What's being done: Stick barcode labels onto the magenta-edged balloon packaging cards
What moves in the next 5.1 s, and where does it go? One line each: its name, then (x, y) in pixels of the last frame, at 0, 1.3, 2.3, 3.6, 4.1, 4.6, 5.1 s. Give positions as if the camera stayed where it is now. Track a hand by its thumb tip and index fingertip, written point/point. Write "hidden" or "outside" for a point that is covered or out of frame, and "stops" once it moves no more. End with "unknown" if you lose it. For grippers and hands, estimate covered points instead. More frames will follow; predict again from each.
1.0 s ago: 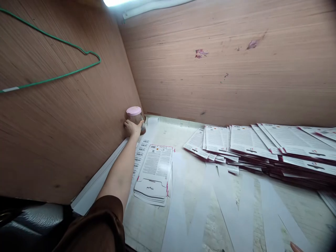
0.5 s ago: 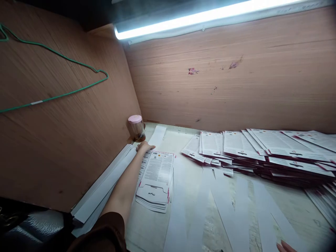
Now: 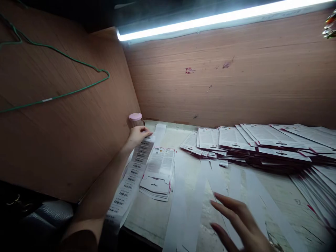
long strip of barcode labels: (131, 179) outside (110, 247) outside outside (134, 251) (138, 232)
left hand: (153, 134)/(149, 136) outside (153, 236)/(146, 243) outside outside/(139, 242) (135, 249)/(139, 230) (140, 221)/(141, 210)
right hand: (207, 221)/(204, 203) outside unknown

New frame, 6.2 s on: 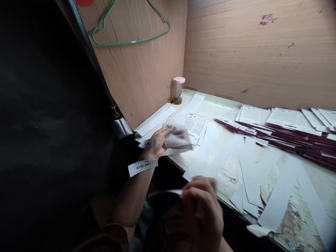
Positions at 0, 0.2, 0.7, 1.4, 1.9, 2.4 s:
long strip of barcode labels: (177, 138) (182, 134) (181, 132) (179, 140) (178, 139) (175, 129)
barcode label: (148, 144) (153, 144) (153, 142) (151, 151) (154, 155) (147, 141)
barcode label: (143, 167) (148, 168) (150, 166) (144, 176) (147, 180) (146, 163)
barcode label: (165, 193) (144, 180) (138, 208) (134, 188) (135, 191) (139, 177)
left hand: (177, 127)/(177, 127) (180, 126)/(180, 126) (178, 125)/(179, 125) (184, 136)/(185, 135) (185, 135)/(185, 135) (174, 121)/(173, 122)
right hand: (182, 189)/(179, 191) (156, 184)/(159, 181) (156, 189)/(161, 193) (191, 149)/(189, 144) (193, 148)/(191, 147) (153, 194)/(161, 200)

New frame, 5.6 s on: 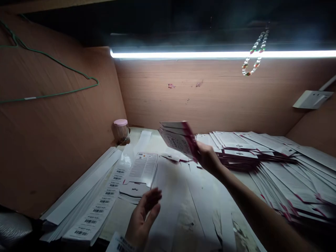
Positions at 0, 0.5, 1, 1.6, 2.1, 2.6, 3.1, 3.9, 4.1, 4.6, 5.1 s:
barcode label: (120, 245) outside outside outside outside outside outside outside outside outside (232, 234)
stack of magenta-edged balloon cards: (178, 138) (216, 229) (212, 231) (207, 232) (211, 238) (212, 242) (203, 225) (231, 203) (194, 206) (197, 200) (308, 226)
single magenta-edged balloon card: hidden hidden hidden (202, 215) (268, 195) outside stops
left hand: (156, 203)/(156, 190) (186, 226)/(175, 201) (187, 230)/(177, 205) (187, 232)/(171, 199) (185, 227)/(176, 211) (187, 231)/(178, 216) (184, 226)/(179, 218) outside/(190, 233) (180, 236)/(173, 204) outside/(191, 221) (261, 248)/(250, 214)
right hand: (192, 149)/(191, 151) outside/(246, 219) (277, 251)/(248, 227) (244, 229)/(237, 224) unknown

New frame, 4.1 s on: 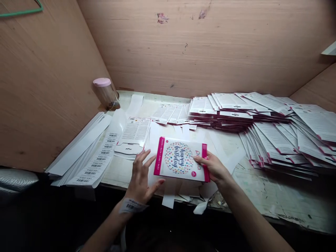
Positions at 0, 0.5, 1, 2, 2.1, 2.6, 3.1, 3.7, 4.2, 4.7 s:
barcode label: (132, 206) (140, 193) (211, 176) (171, 210) (172, 215) (179, 228) (169, 223) (169, 171) (168, 174) (169, 174)
stack of magenta-edged balloon cards: (182, 160) (185, 155) (276, 169) (206, 151) (202, 148) (215, 154) (194, 166) (197, 168) stops
white backing paper strip: hidden hidden hidden hidden hidden (194, 192) (196, 197) (194, 189) (196, 190) (196, 200)
left hand: (166, 180)/(161, 158) (174, 191)/(178, 169) (232, 184)/(229, 163) (188, 196)/(191, 176) (193, 205)/(195, 181) (210, 231)/(199, 186) (198, 228)/(194, 194) (186, 191)/(192, 158) (187, 188)/(189, 155) (188, 189)/(196, 161)
right hand: (195, 158)/(197, 152) (198, 154)/(203, 149) (294, 182)/(297, 177) (217, 153)/(223, 151) (216, 150)/(222, 147) (229, 157)/(233, 152) (205, 162)/(209, 156) (197, 145)/(197, 141) (195, 140)/(195, 140) (196, 214)/(193, 201)

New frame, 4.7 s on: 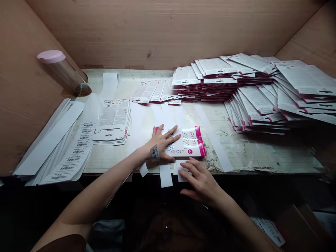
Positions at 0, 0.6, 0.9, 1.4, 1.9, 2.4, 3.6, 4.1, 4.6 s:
barcode label: (154, 153) (155, 151) (156, 152) (160, 147) (161, 152) (180, 144) hidden hidden hidden
stack of magenta-edged balloon cards: (180, 143) (180, 140) (178, 142) (178, 144) (181, 144) (180, 143) (185, 144) (241, 151) (308, 160)
white backing paper strip: (183, 170) (181, 162) (181, 149) (179, 150) (179, 149) (179, 149) (182, 141) hidden hidden
left hand: (174, 162)/(181, 136) (174, 166)/(182, 136) (175, 165)/(183, 137) (181, 151)/(182, 130) (178, 142)/(182, 133) (176, 147)/(180, 126) (177, 127)/(172, 122) (153, 133)/(151, 129) (170, 146)/(171, 141)
right hand: (181, 182)/(178, 171) (182, 155)/(183, 159) (179, 139)/(180, 142) (178, 138)/(180, 139) (161, 147)/(161, 147) (182, 139)/(184, 138) (195, 150)/(211, 135) unknown

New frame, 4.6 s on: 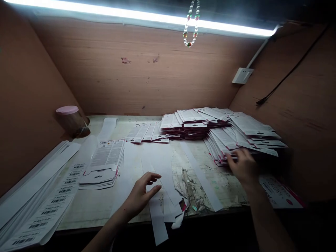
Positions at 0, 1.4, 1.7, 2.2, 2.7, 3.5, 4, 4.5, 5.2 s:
stack of magenta-edged balloon cards: (146, 132) hidden (185, 181) (182, 196) (189, 201) (165, 163) (154, 156) (153, 159) (157, 157)
white backing paper strip: hidden hidden hidden (160, 165) (160, 165) (160, 165) (160, 165) (155, 170) (152, 169)
left hand: (159, 185)/(160, 180) (135, 181)/(115, 165) (153, 187)/(144, 165) (153, 197)/(149, 177) (153, 202)/(150, 181) (150, 166)/(144, 157) (152, 171)/(153, 159) (154, 173)/(152, 158) (153, 174)/(153, 150)

